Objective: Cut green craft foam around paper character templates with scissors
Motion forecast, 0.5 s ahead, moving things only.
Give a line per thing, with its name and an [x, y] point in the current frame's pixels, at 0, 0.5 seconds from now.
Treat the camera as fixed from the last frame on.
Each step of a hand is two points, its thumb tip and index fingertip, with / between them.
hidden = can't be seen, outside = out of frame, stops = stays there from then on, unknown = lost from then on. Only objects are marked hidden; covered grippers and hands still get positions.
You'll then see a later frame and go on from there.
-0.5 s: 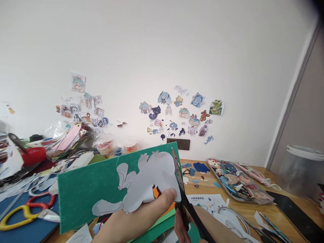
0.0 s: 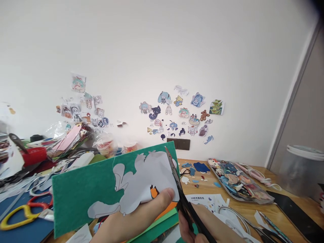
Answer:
left hand: [166, 186]/[154, 204] [174, 191]/[179, 208]

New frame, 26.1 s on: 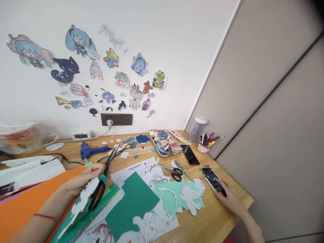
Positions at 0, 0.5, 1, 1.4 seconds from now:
large black scissors: [105, 174] [107, 171] [110, 168] [96, 154]
green foam sheet with white paper template: [81, 206] [87, 205] [95, 205] [88, 205]
right hand: [215, 189]/[215, 180] [215, 188]/[217, 177] [151, 177]/[147, 167] [101, 166]/[109, 173]

